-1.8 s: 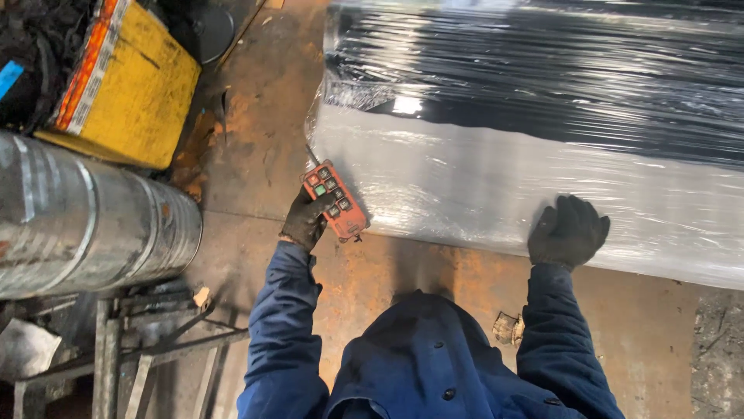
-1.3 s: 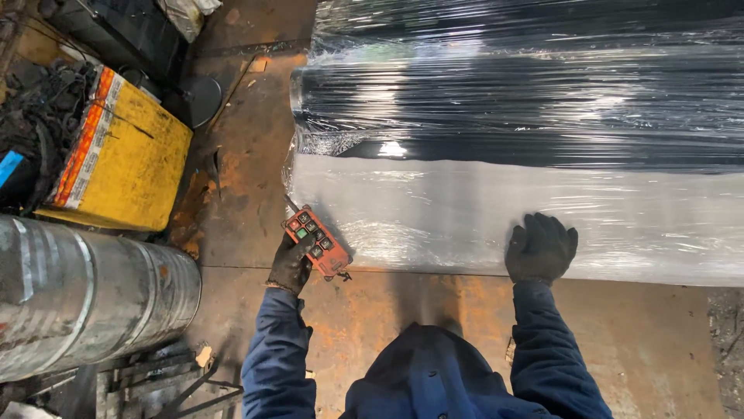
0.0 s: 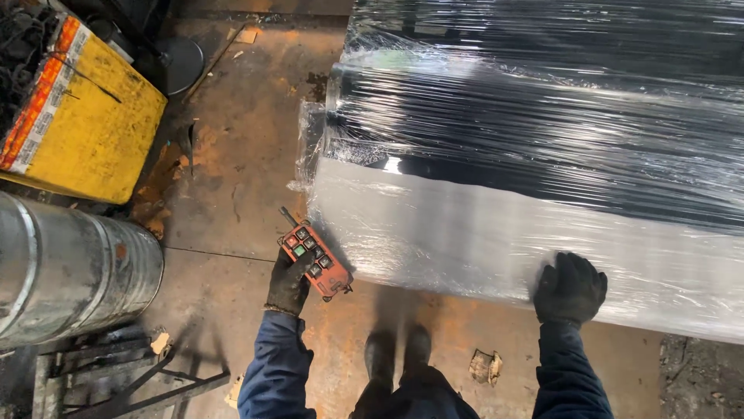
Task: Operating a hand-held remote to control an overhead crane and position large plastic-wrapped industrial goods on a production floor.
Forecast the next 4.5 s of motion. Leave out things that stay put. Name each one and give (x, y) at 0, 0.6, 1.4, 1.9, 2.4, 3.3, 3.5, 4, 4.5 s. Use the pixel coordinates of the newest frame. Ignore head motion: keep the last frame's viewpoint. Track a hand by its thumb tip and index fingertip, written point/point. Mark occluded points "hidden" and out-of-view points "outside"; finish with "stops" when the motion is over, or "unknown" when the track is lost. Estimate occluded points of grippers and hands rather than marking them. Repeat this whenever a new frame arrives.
orange crane remote control: (316, 261) (330, 279) (347, 289) (355, 284) (370, 300) (372, 289) (369, 285) (373, 286) (376, 288)
large plastic-wrapped black panel with white foam edge: (535, 157) (521, 156) (522, 134) (527, 132) (532, 167) (508, 218) (520, 212) (554, 194) (564, 189)
left hand: (308, 257)/(304, 236) (328, 268)/(324, 249) (346, 282)/(344, 251) (356, 275)/(350, 249) (370, 287)/(374, 261) (364, 296)/(374, 256) (362, 294)/(371, 251) (369, 293)/(371, 253) (373, 298)/(368, 250)
right hand: (548, 267)/(559, 259) (571, 262)/(577, 260) (603, 267)/(626, 275) (581, 258)/(618, 270) (541, 286)/(565, 292) (523, 293)/(554, 284) (522, 298)/(550, 292) (517, 307)/(543, 307) (511, 306)/(536, 306)

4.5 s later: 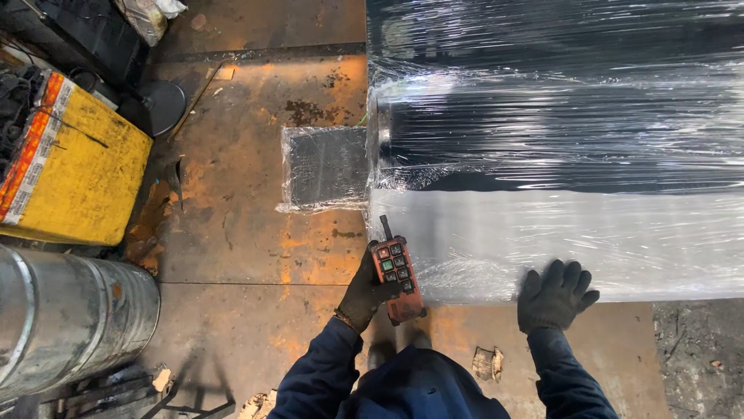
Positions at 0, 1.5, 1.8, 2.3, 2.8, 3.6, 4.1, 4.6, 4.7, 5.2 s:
orange crane remote control: (398, 279) (302, 252) (288, 246) (286, 238) (272, 230) (276, 232) (276, 231) (280, 222) (282, 222) (270, 164)
large plastic-wrapped black panel with white foam edge: (556, 151) (489, 126) (485, 119) (470, 131) (435, 160) (443, 144) (470, 122) (467, 120) (464, 124) (453, 86)
left hand: (397, 289)/(383, 244) (300, 254)/(283, 227) (284, 247)/(265, 222) (281, 232)/(264, 211) (266, 220)/(260, 209) (283, 232)/(256, 209) (284, 231)/(253, 207) (286, 223)/(253, 201) (287, 221)/(254, 200) (277, 157)/(245, 138)
right hand: (530, 271)/(554, 266) (420, 273)/(433, 233) (418, 270)/(419, 225) (414, 262)/(421, 218) (459, 231)/(476, 209) (457, 223)/(473, 200) (457, 219)/(474, 197) (456, 210)/(472, 190) (456, 208)/(471, 188) (443, 137)/(457, 121)

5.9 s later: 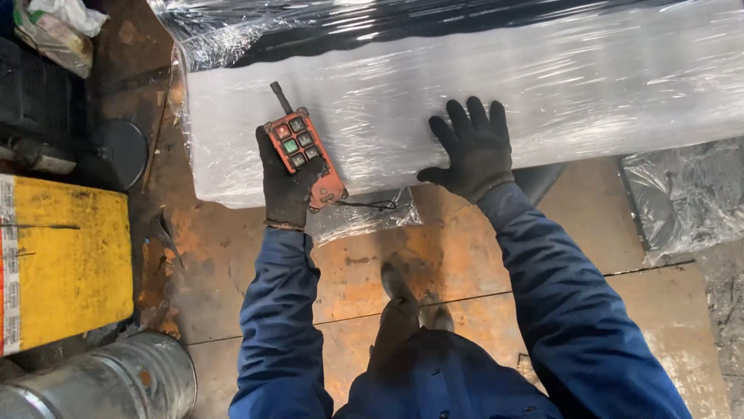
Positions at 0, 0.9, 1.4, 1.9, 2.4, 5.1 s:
orange crane remote control: (306, 159) (329, 56) (341, 57) (352, 60) (352, 60) outside
large plastic-wrapped black panel with white foam edge: (453, 87) outside outside outside outside hidden
left hand: (319, 165)/(266, 127) (343, 56)/(314, 23) (352, 59)/(302, 28) (363, 67)/(322, 31) (362, 61)/(326, 22) outside
right hand: (424, 181)/(435, 121) (408, 68)/(397, 17) (414, 56)/(401, 13) (409, 62)/(400, 22) (403, 55)/(401, 15) unknown

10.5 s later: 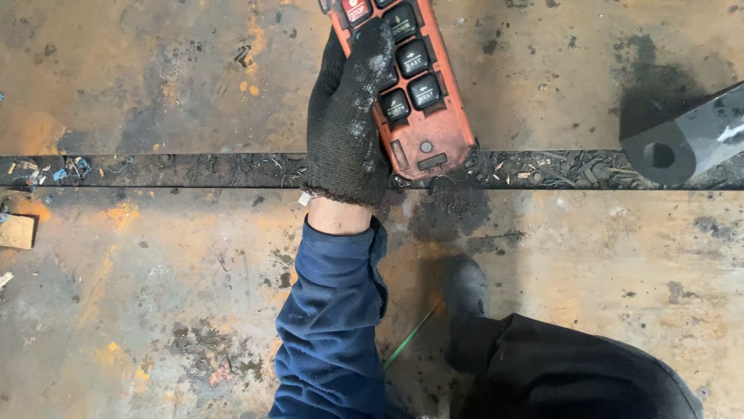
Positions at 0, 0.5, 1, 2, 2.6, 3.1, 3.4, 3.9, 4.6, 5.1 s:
orange crane remote control: (403, 84) (404, 115) (412, 109) (438, 85) (420, 89) (421, 97) (423, 107) (423, 97) (420, 108) (421, 116)
left hand: (373, 58)/(377, 20) (399, 81)/(404, 42) (413, 67)/(418, 29) (442, 48)/(444, 11) (423, 52)/(423, 22) (423, 65)/(420, 38) (427, 71)/(426, 44) (432, 63)/(431, 29) (426, 72)/(422, 37) (428, 84)/(418, 40)

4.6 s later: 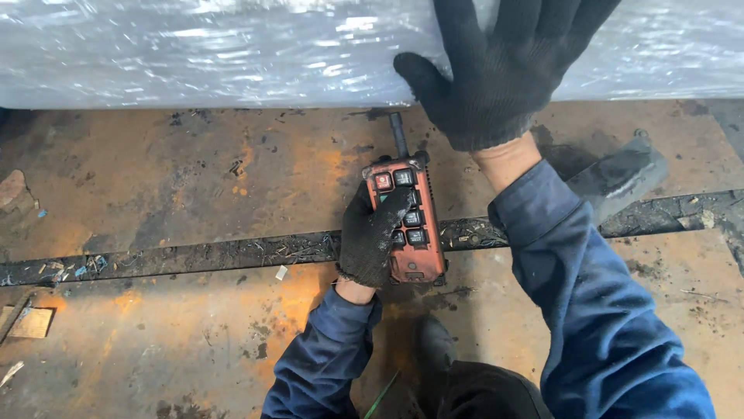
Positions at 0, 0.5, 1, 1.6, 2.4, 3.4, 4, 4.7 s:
orange crane remote control: (405, 220) (406, 226) (410, 232) (404, 240) (356, 103) (367, 181) (384, 190) (403, 189)
large plastic-wrapped black panel with white foam edge: (372, 51) (382, 53) (381, 63) (363, 69) outside outside outside hidden
left hand: (405, 197)/(401, 173) (407, 205)/(398, 175) (411, 210)/(401, 178) (406, 222)/(393, 182) (363, 72)/(347, 38) (376, 138)/(366, 129) (410, 147)/(401, 143) (424, 150)/(418, 145)
right hand: (426, 71)/outside (426, 70)/outside (403, 72)/outside (438, 79)/outside (425, 142)/(438, 104) (421, 218)/(412, 200) (450, 200)/(450, 210) unknown

